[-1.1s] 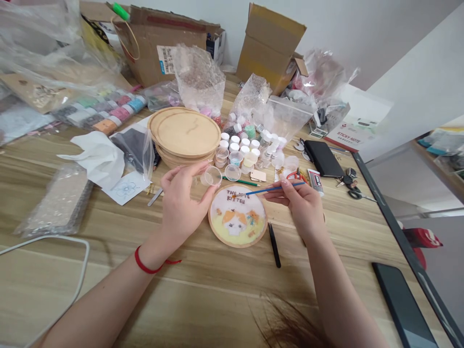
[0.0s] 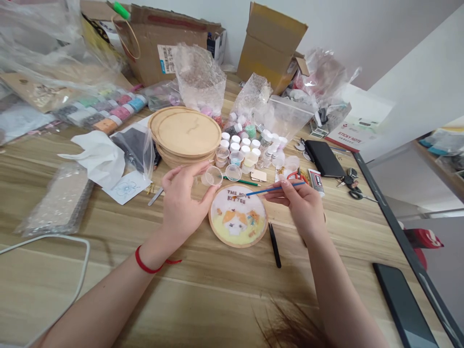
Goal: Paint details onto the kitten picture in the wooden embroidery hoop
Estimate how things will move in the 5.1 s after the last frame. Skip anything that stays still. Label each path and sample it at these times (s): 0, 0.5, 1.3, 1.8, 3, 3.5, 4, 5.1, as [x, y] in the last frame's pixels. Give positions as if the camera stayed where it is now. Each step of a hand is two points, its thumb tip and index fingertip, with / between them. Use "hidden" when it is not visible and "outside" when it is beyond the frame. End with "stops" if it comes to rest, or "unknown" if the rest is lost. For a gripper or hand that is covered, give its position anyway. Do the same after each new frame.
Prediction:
blue-handled paintbrush: [268, 190] [266, 191] [268, 191] [265, 193] [264, 195] [260, 196] [269, 191] [256, 187]
small clear plastic paint pot with hinged lid: [213, 176] [213, 176] [213, 176] [213, 176] [215, 177] [214, 177] [215, 177] [228, 188]
left hand: [216, 183]/[209, 165] [217, 183]/[209, 166] [217, 183]/[208, 166] [217, 184]/[209, 165] [218, 184]/[211, 166] [217, 184]/[210, 166] [217, 184]/[210, 166] [225, 194]/[227, 175]
right hand: [279, 177]/[273, 187] [277, 178]/[271, 188] [278, 177]/[272, 188] [275, 178]/[269, 190] [274, 180]/[268, 191] [270, 181]/[264, 192] [282, 177]/[275, 187] [275, 178]/[266, 187]

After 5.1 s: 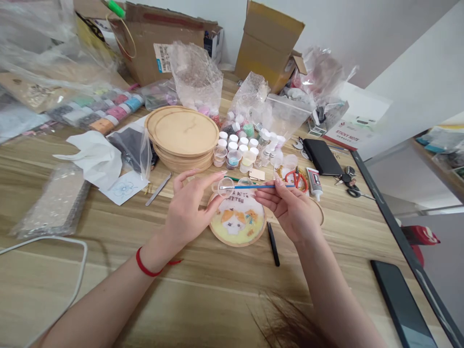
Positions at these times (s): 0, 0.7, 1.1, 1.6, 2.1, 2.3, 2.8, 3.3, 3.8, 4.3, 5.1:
blue-handled paintbrush: [254, 187] [272, 193] [267, 195] [271, 192] [275, 190] [272, 192] [270, 191] [273, 193] [274, 187] [250, 189] [287, 193]
small clear plastic paint pot with hinged lid: [225, 188] [215, 177] [215, 177] [215, 178] [216, 178] [216, 178] [217, 179] [217, 179] [221, 191] [225, 190] [218, 179]
left hand: [223, 193]/[224, 175] [217, 185]/[210, 166] [216, 185]/[211, 166] [217, 185]/[210, 166] [217, 185]/[212, 167] [218, 185]/[213, 167] [218, 187]/[214, 168] [217, 187]/[214, 169] [224, 196]/[226, 178] [225, 194]/[226, 178] [221, 188]/[215, 166]
right hand: [273, 177]/[264, 186] [283, 179]/[275, 188] [280, 179]/[273, 189] [282, 178]/[274, 188] [284, 177]/[278, 186] [282, 178]/[276, 188] [279, 177]/[273, 187] [283, 177]/[279, 188] [290, 183]/[278, 186] [272, 178]/[262, 187] [295, 176]/[291, 189]

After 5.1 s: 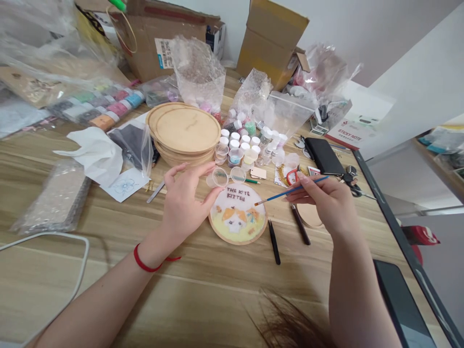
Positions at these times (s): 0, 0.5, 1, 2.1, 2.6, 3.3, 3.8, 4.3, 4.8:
blue-handled paintbrush: [289, 191] [287, 192] [291, 191] [299, 188] [274, 196] [265, 180] [297, 194] [292, 193] [300, 197]
small clear plastic paint pot with hinged lid: [220, 177] [219, 178] [220, 178] [221, 179] [230, 195] [222, 180] stops
left hand: [223, 185]/[217, 164] [221, 185]/[217, 165] [222, 185]/[216, 165] [222, 187]/[218, 167] [227, 198]/[237, 184] [223, 187]/[218, 168] stops
right hand: [297, 174]/[294, 187] [295, 177]/[290, 188] [298, 176]/[294, 187] [312, 172]/[305, 181] [280, 195]/[269, 196] [285, 172]/[277, 181] [301, 180]/[296, 190] [296, 181]/[291, 189] [303, 184]/[299, 196]

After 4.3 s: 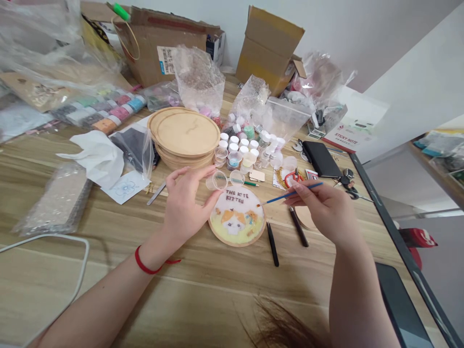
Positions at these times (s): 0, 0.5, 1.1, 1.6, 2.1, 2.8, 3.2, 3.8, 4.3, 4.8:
blue-handled paintbrush: [289, 195] [297, 199] [296, 200] [287, 196] [262, 189] [298, 199] [295, 200] [293, 201] [318, 195] [277, 201]
small clear plastic paint pot with hinged lid: [219, 181] [219, 181] [220, 181] [229, 194] [229, 189] [223, 184] [224, 184] [224, 185] [226, 193] [234, 200]
left hand: [221, 188]/[217, 169] [222, 189]/[217, 170] [223, 189]/[218, 170] [230, 200]/[233, 183] [229, 197]/[227, 180] [226, 192]/[220, 174] [226, 193]/[222, 175] [226, 193]/[223, 175] [229, 198]/[231, 181] [232, 206]/[238, 191]
right hand: [293, 183]/[289, 192] [300, 187]/[297, 198] [298, 186]/[296, 200] [302, 192]/[289, 195] [282, 176]/[271, 188] [300, 183]/[298, 194] [297, 184]/[294, 198] [295, 185]/[290, 200] [344, 183]/[333, 191] [291, 196]/[281, 199]

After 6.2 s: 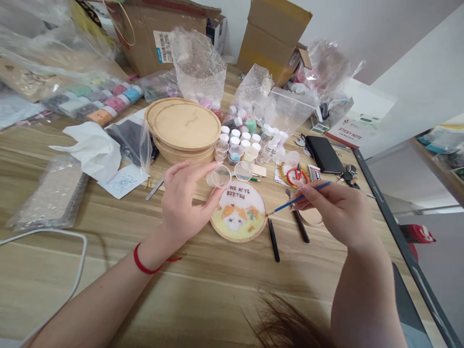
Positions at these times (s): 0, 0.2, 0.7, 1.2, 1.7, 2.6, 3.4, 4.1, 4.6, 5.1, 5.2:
blue-handled paintbrush: [297, 199] [297, 199] [297, 201] [297, 205] [282, 197] [256, 184] [300, 202] [296, 204] [296, 204] [300, 202] [300, 202]
small clear plastic paint pot with hinged lid: [221, 177] [221, 177] [222, 177] [222, 178] [233, 192] [227, 182] [222, 178] stops
left hand: [224, 185]/[220, 168] [224, 186]/[222, 168] [224, 186]/[221, 169] [225, 185]/[222, 169] [233, 198]/[240, 178] [226, 192]/[227, 171] [225, 186]/[224, 165] [225, 186]/[224, 163] [227, 186]/[225, 167] stops
right hand: [300, 184]/[296, 200] [299, 185]/[295, 200] [298, 187]/[295, 203] [294, 192]/[293, 208] unknown

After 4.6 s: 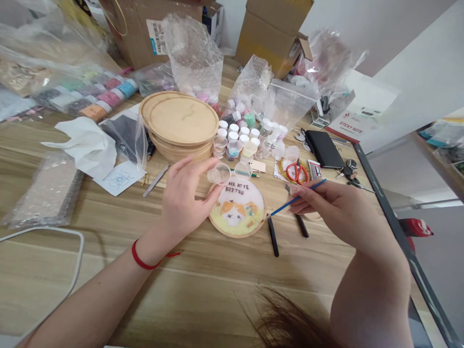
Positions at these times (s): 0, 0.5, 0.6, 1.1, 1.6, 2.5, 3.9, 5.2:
blue-handled paintbrush: [296, 199] [300, 197] [299, 197] [326, 184] [276, 200] [284, 180] [294, 195] [293, 198]
small clear plastic paint pot with hinged lid: [221, 174] [221, 174] [221, 174] [226, 181] [232, 187] [221, 175] stops
left hand: [225, 181]/[223, 161] [224, 182]/[221, 162] [224, 182]/[221, 163] [227, 187]/[229, 167] [233, 196]/[238, 175] [222, 183]/[221, 159] stops
right hand: [294, 187]/[294, 201] [298, 183]/[296, 198] [296, 184]/[295, 199] [343, 170]/[332, 178] [280, 203]/[269, 201] [308, 161]/[296, 176] [295, 178]/[296, 194] [293, 180]/[292, 198]

